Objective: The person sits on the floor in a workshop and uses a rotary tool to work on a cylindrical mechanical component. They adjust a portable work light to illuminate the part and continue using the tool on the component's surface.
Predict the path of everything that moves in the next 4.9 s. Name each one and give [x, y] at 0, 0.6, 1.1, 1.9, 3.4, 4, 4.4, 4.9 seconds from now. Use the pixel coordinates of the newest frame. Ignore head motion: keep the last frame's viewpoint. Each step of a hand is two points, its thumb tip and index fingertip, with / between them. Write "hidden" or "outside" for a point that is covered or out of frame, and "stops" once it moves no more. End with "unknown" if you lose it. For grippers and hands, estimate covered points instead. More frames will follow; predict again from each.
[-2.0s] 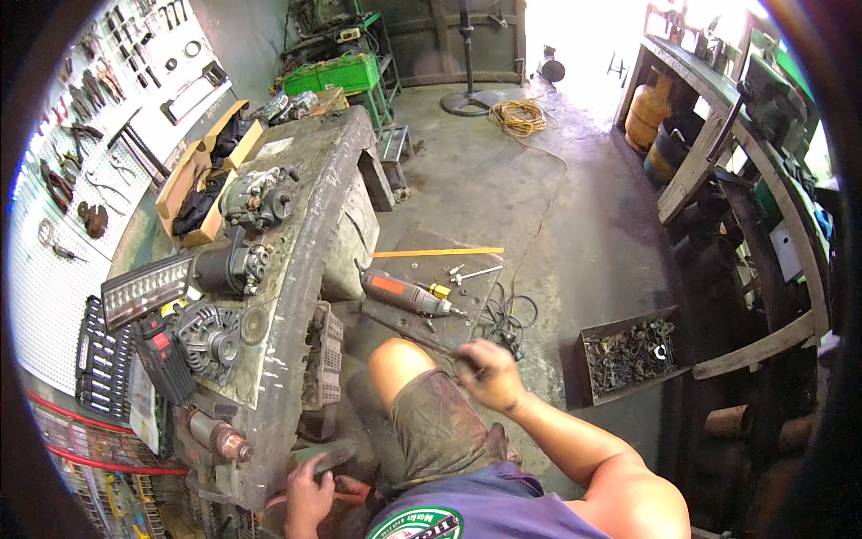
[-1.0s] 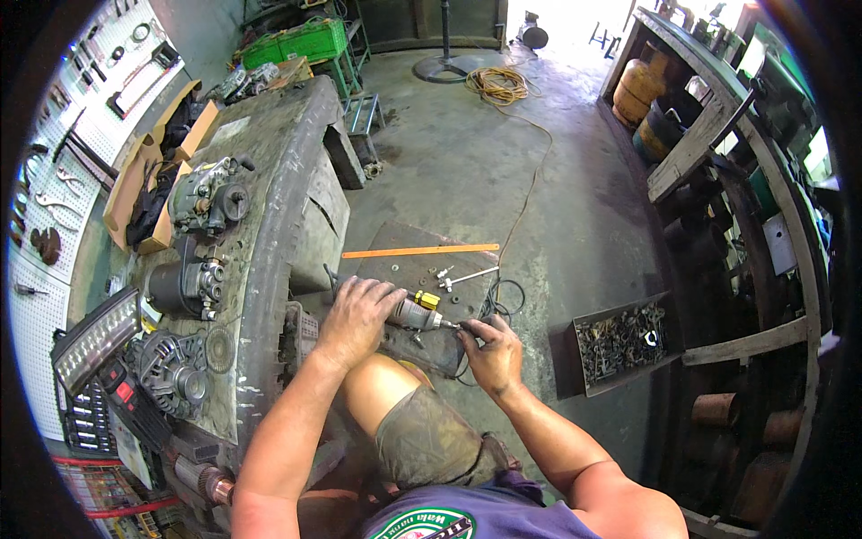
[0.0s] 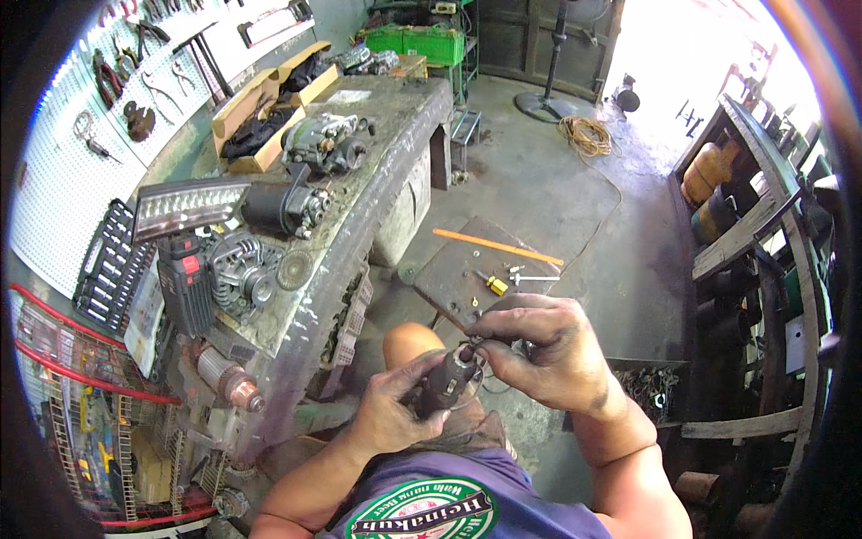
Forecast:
grey rotary tool with orange label: [446, 381] [430, 410] [418, 412] [428, 409] [430, 420] [433, 420] [430, 422] [428, 426]
left hand: [448, 416]/[445, 356] [416, 389]/[422, 349] [409, 365]/[418, 359] [426, 356]/[436, 354] [433, 382]/[448, 371] [433, 378]/[444, 376] [433, 380]/[439, 376] [436, 385]/[448, 386]
right hand: [485, 351]/[476, 330] [439, 378]/[433, 362] [511, 329]/[515, 320] [523, 327]/[527, 327] [462, 397]/[441, 370] [487, 298]/[482, 280] [484, 258]/[479, 252] [462, 341]/[459, 332]

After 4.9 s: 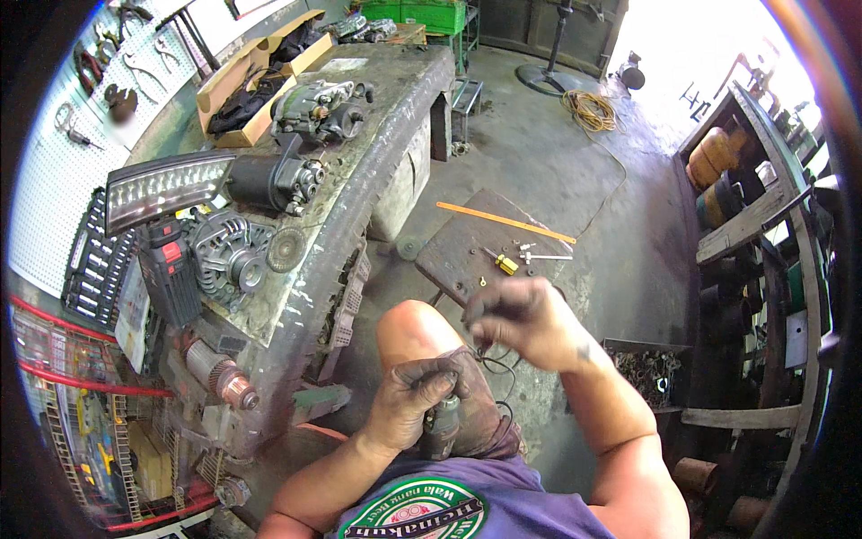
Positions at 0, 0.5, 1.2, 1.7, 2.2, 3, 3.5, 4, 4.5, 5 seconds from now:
grey rotary tool with orange label: [439, 424] [446, 437] [446, 439] [443, 440] [443, 433] [442, 427] [445, 428] [446, 436] [446, 441] [449, 445]
left hand: [447, 380]/[459, 378] [451, 399]/[463, 388] [445, 409]/[457, 391] [436, 405]/[444, 385] [435, 399]/[444, 384] [443, 386]/[456, 381] [445, 393]/[460, 387] [461, 403]/[477, 390] [469, 410]/[484, 401] [475, 415]/[489, 406]
right hand: [475, 329]/[472, 319] [478, 387]/[473, 375] [461, 405]/[459, 392] [462, 409]/[446, 391] [465, 412]/[444, 382] [518, 243]/[518, 239] [500, 252]/[502, 244] [474, 394]/[470, 385] [482, 406]/[473, 397] [493, 410]/[486, 402]

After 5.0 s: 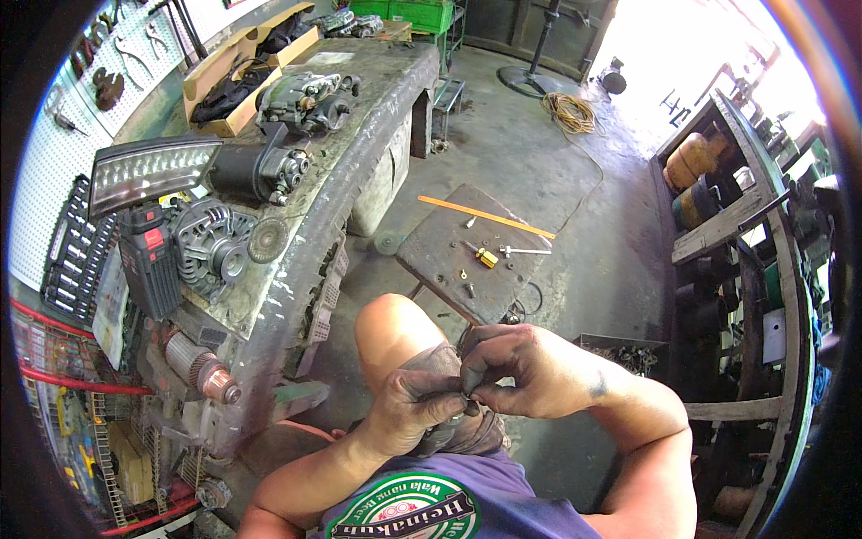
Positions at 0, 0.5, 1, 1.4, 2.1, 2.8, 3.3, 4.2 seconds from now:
right hand: [481, 397]/[474, 389] [479, 395]/[472, 385] [483, 392]/[479, 381] [476, 395]/[476, 382] [487, 395]/[481, 388] [486, 403]/[495, 393] [477, 401]/[481, 389] [470, 405]/[466, 382]

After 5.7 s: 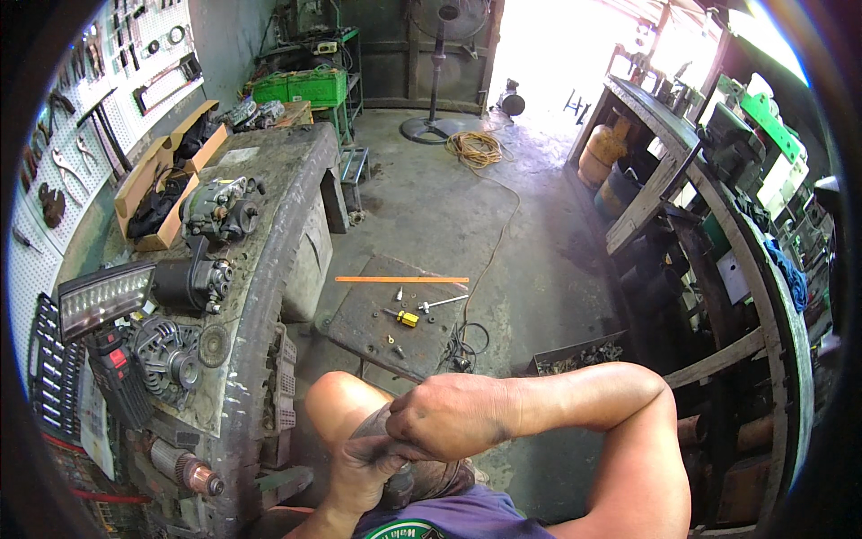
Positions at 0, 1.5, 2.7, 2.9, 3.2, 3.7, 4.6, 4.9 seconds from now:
small conical grinding bit: [399, 295] [399, 295] [389, 412] [389, 415] [392, 418] [393, 422] hidden hidden
left hand: [408, 458]/[413, 447] [383, 446]/[392, 435] [390, 440]/[403, 425] [392, 441]/[404, 422] [398, 445]/[408, 428] [403, 445]/[412, 432] stops
right hand: [405, 451]/[410, 432] [436, 307]/[430, 298] [401, 420]/[385, 404] [401, 421]/[388, 409] [411, 421]/[392, 414] [408, 426]/[395, 417] [409, 430]/[405, 423] [393, 428]/[397, 417]

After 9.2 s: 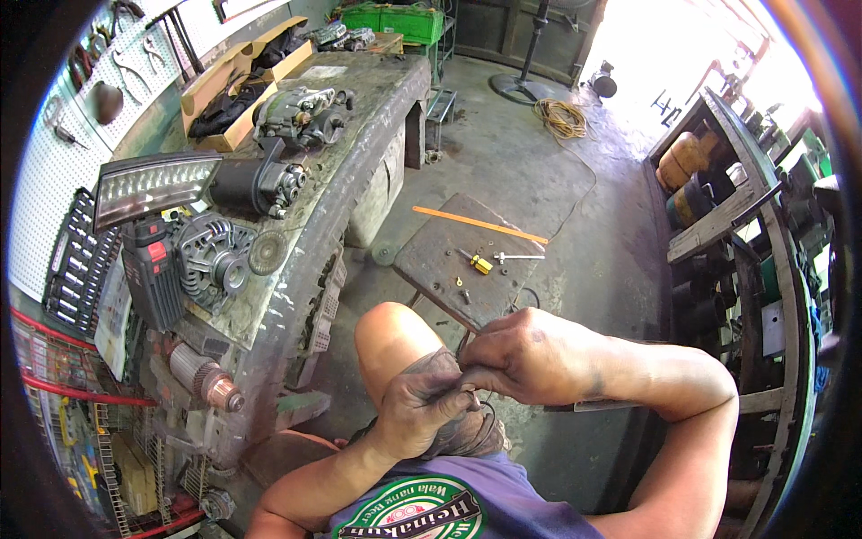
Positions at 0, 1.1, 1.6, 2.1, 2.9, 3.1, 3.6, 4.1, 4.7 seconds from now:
left hand: [467, 394]/[476, 393] [463, 394]/[472, 380] [465, 395]/[473, 385] [464, 393]/[472, 390] [468, 395]/[473, 387] [471, 401]/[474, 386] [468, 391]/[469, 382] [468, 392]/[468, 384] [468, 394]/[468, 371]
right hand: [471, 384]/[474, 371] [479, 383]/[472, 367] [476, 390]/[464, 373] [467, 384]/[473, 367] [469, 382]/[491, 368] [467, 382]/[495, 367] [481, 383]/[467, 374] [463, 379]/[483, 364] [480, 364]/[466, 354]

